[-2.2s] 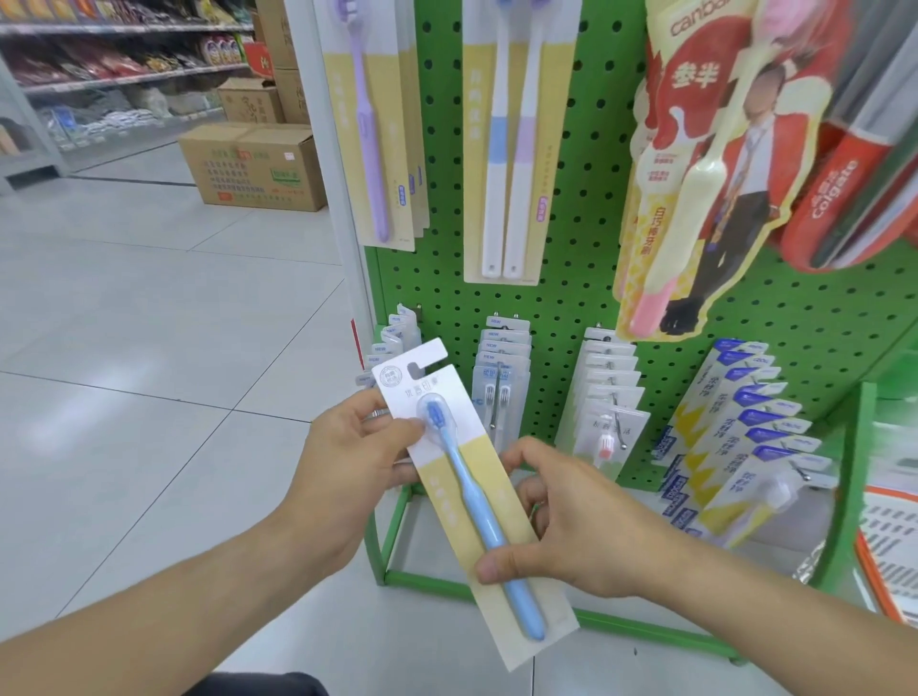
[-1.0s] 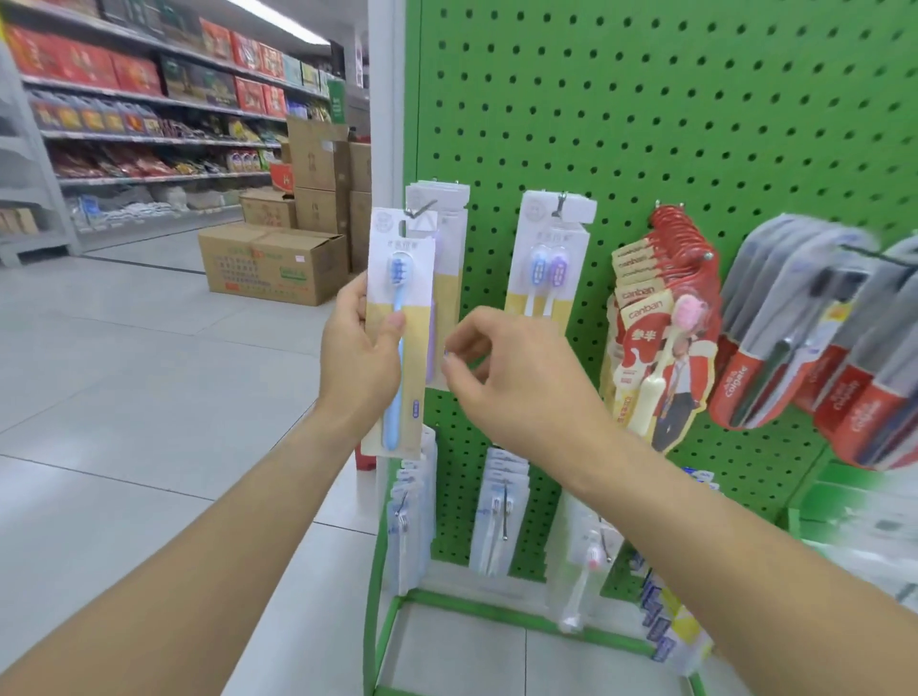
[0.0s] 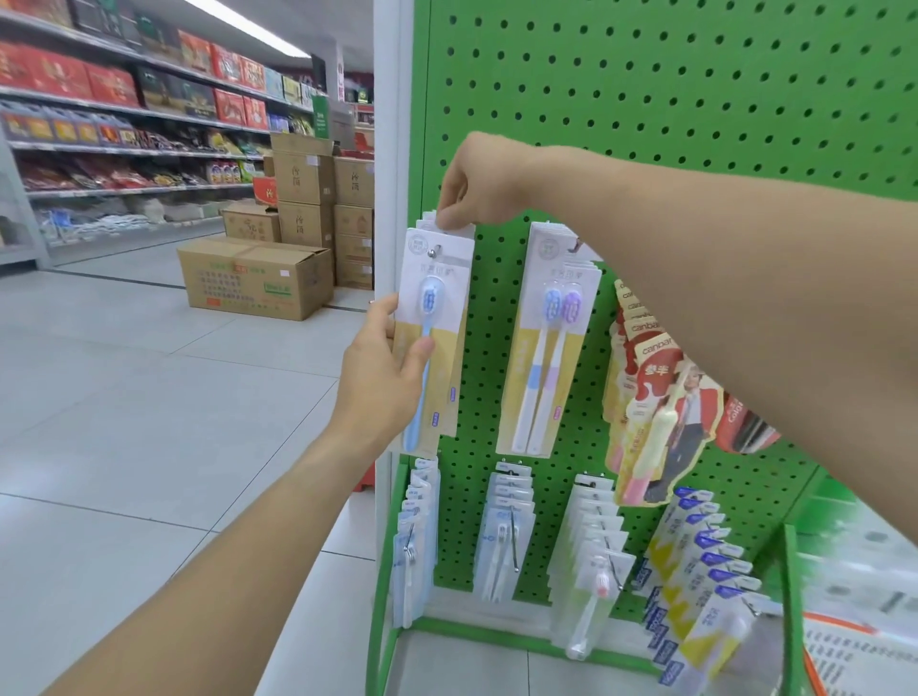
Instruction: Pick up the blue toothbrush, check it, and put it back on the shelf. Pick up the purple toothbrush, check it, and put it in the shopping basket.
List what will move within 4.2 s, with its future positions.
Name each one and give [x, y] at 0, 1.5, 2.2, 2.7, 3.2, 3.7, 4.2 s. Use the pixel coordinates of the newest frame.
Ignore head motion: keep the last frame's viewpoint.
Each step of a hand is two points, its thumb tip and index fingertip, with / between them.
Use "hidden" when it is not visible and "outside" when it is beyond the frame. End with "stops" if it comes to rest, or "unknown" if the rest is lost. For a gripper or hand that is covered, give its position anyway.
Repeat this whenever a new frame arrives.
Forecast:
blue toothbrush pack: [427, 342] [417, 362] stops
purple toothbrush pack: [460, 342] [417, 682] outside outside outside [509, 666] [504, 611]
left hand: [424, 334]/[408, 297] [407, 552]/[425, 552] [500, 603]/[510, 605] [509, 598]/[522, 603] [502, 612]/[528, 611] [481, 564]/[497, 557] [502, 581]/[505, 582]
right hand: [439, 222]/[442, 224] [428, 519]/[420, 527] [510, 620]/[511, 597] [534, 620]/[529, 569] [510, 613]/[518, 600] [502, 605]/[513, 556] [529, 595]/[509, 610]

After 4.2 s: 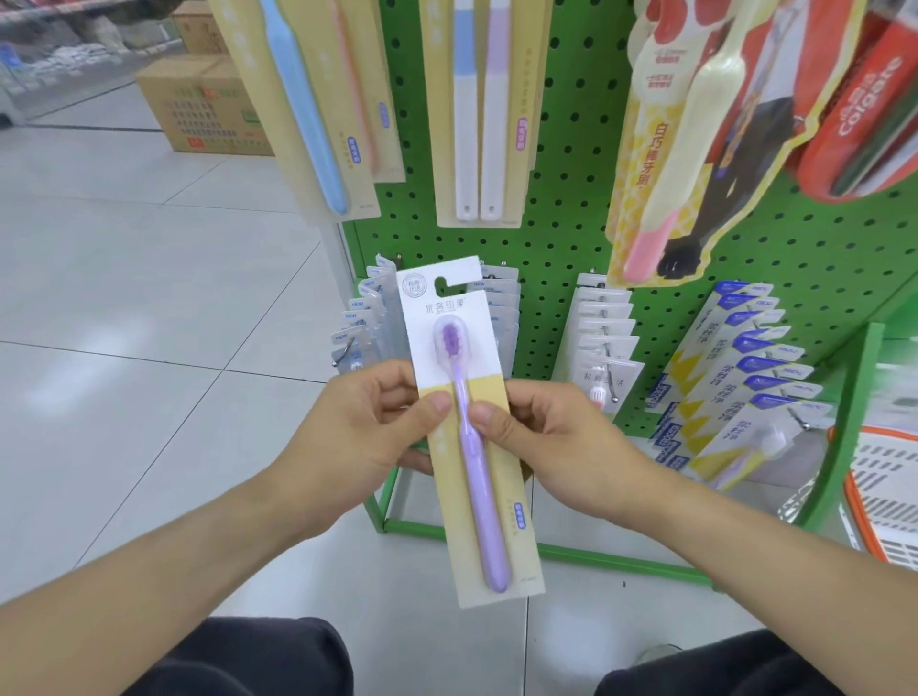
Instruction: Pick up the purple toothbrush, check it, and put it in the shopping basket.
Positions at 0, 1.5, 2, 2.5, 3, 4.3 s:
purple toothbrush pack: [470, 431] [433, 426] [445, 431] [443, 448] [451, 507] [444, 565]
left hand: [443, 396]/[454, 397] [426, 445]/[447, 396] [430, 455]/[458, 409] [441, 445]/[458, 419] [443, 443]/[459, 434] [454, 473]/[470, 443]
right hand: [475, 411]/[457, 429] [433, 537]/[446, 425] [450, 510]/[470, 390] [460, 454]/[471, 458] [460, 499]/[449, 499] [459, 444]/[474, 396]

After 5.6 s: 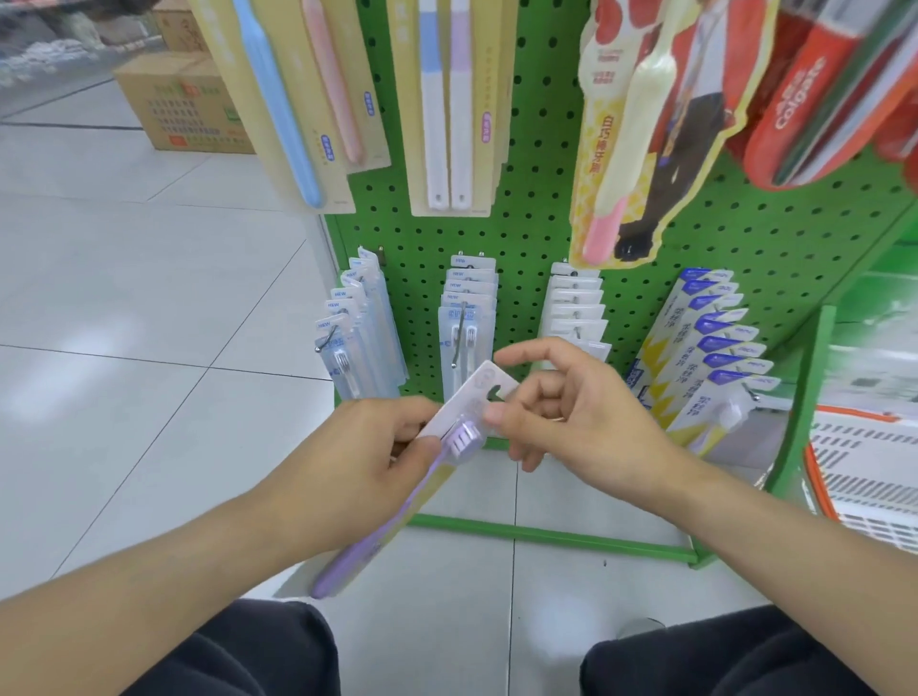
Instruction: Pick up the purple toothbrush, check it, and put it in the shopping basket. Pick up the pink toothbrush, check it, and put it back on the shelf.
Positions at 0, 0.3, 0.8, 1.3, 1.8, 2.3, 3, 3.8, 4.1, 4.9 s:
purple toothbrush pack: [409, 488] [581, 511] outside [912, 559] [867, 568] outside hidden hidden hidden hidden
pink toothbrush pack: [331, 72] [331, 72] [331, 72] [331, 72] [331, 72] [331, 72] [331, 72] [348, 14] [350, 20] outside
left hand: [436, 432]/[437, 457] [569, 466]/[598, 436] [850, 526]/[913, 516] [906, 642]/[899, 638] [911, 645]/[903, 643] outside/[912, 606] [452, 371]/[432, 399] outside outside outside
right hand: [489, 413]/[494, 367] [583, 544]/[592, 523] outside [917, 561]/outside [909, 581]/[873, 572] outside [553, 410]/[547, 409] outside outside outside

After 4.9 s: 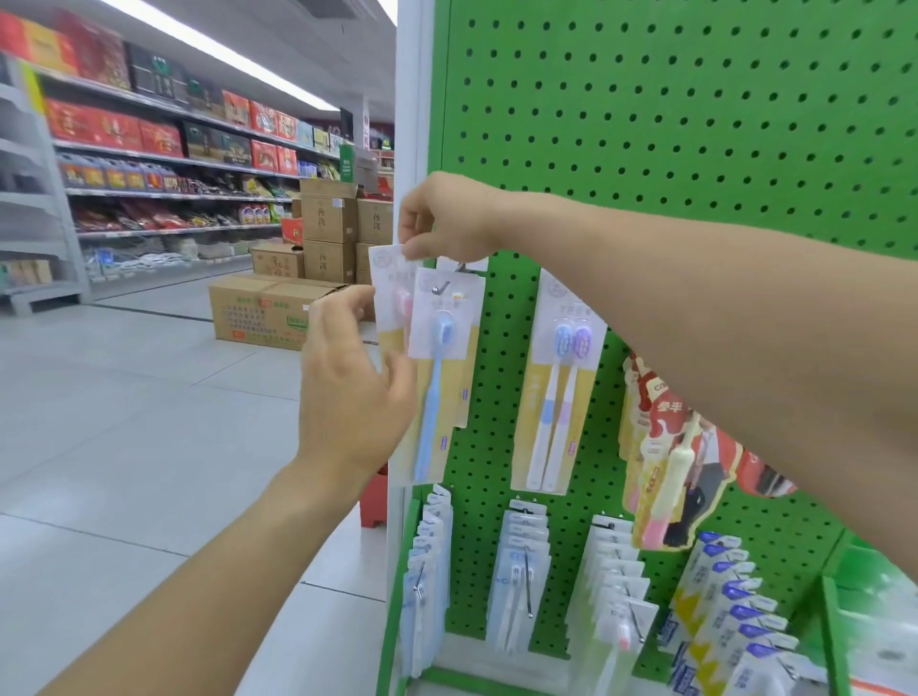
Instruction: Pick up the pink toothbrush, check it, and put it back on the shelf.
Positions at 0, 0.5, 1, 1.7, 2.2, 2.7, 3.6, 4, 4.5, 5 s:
pink toothbrush pack: [400, 342] [306, 470] outside outside outside outside outside [501, 679] [497, 678] [500, 640]
left hand: [392, 345]/[368, 290] [254, 418]/[260, 400] [450, 655]/[468, 648] [513, 655]/[536, 656] [511, 640]/[536, 641] [508, 630]/[531, 632] [515, 620]/[534, 662] [489, 590]/[513, 620] [482, 585]/[499, 602] [501, 649]/[497, 609]
right hand: [409, 248]/[412, 246] [288, 354]/[287, 353] [466, 631]/[474, 651] [514, 651]/[523, 661] [540, 653]/[532, 618] [526, 684]/[526, 649] [509, 643]/[522, 607] [504, 629]/[516, 601] [495, 644]/[501, 638] [518, 610]/[526, 622]

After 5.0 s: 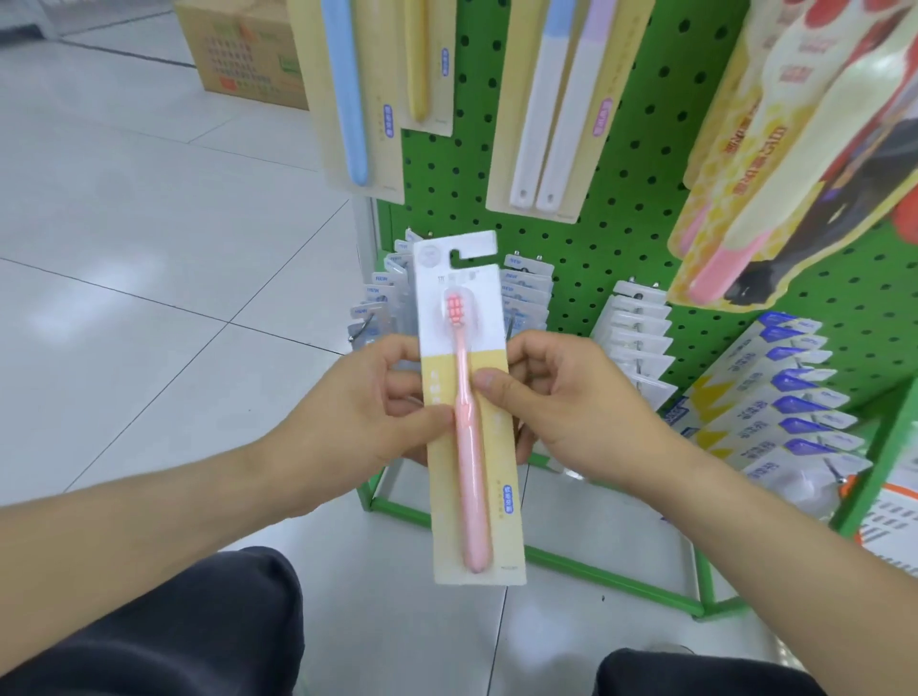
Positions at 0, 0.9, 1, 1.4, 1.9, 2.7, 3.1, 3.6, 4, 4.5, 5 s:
pink toothbrush pack: [466, 406] [452, 329] [455, 332] [470, 340] [502, 377] [445, 435] [415, 402] [432, 413] [458, 453] [464, 489] [464, 552]
left hand: [448, 414]/[453, 372] [430, 435]/[440, 374] [432, 438]/[445, 377] [437, 475]/[452, 424] [455, 516]/[471, 469] [460, 485]/[481, 423] [435, 427]/[448, 375] [450, 449]/[473, 422] [465, 490]/[496, 463] [448, 538]/[481, 526] [473, 468]/[488, 486]
right hand: [479, 375]/[490, 389] [467, 456]/[467, 402] [469, 461]/[458, 404] [473, 470]/[464, 403] [484, 406]/[492, 386] [450, 463]/[467, 434] [443, 540]/[447, 374] [464, 528]/[483, 464] [467, 557]/[450, 496] [466, 483]/[476, 404] [472, 387]/[472, 437]

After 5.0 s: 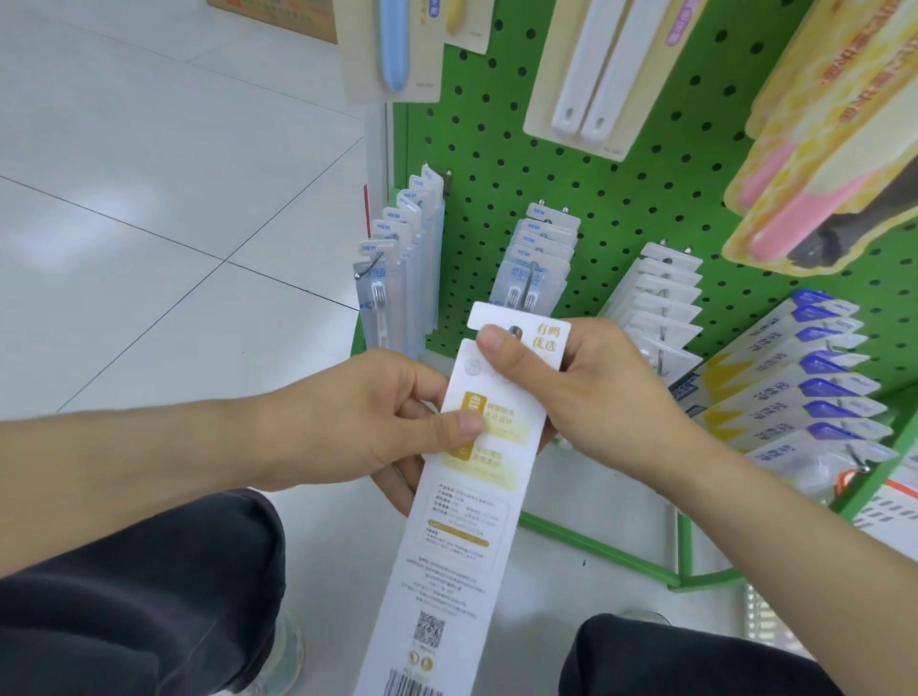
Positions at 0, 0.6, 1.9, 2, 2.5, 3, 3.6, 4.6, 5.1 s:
pink toothbrush pack: [466, 509] [441, 486] [432, 286] [424, 252] hidden outside outside outside outside
left hand: [484, 423]/[495, 445] [472, 390]/[456, 434] [449, 296]/[484, 264] [439, 271]/[453, 262] unknown
right hand: [489, 337]/[483, 392] [474, 439]/[500, 376] [515, 289]/[496, 270] [529, 239]/[502, 223] unknown

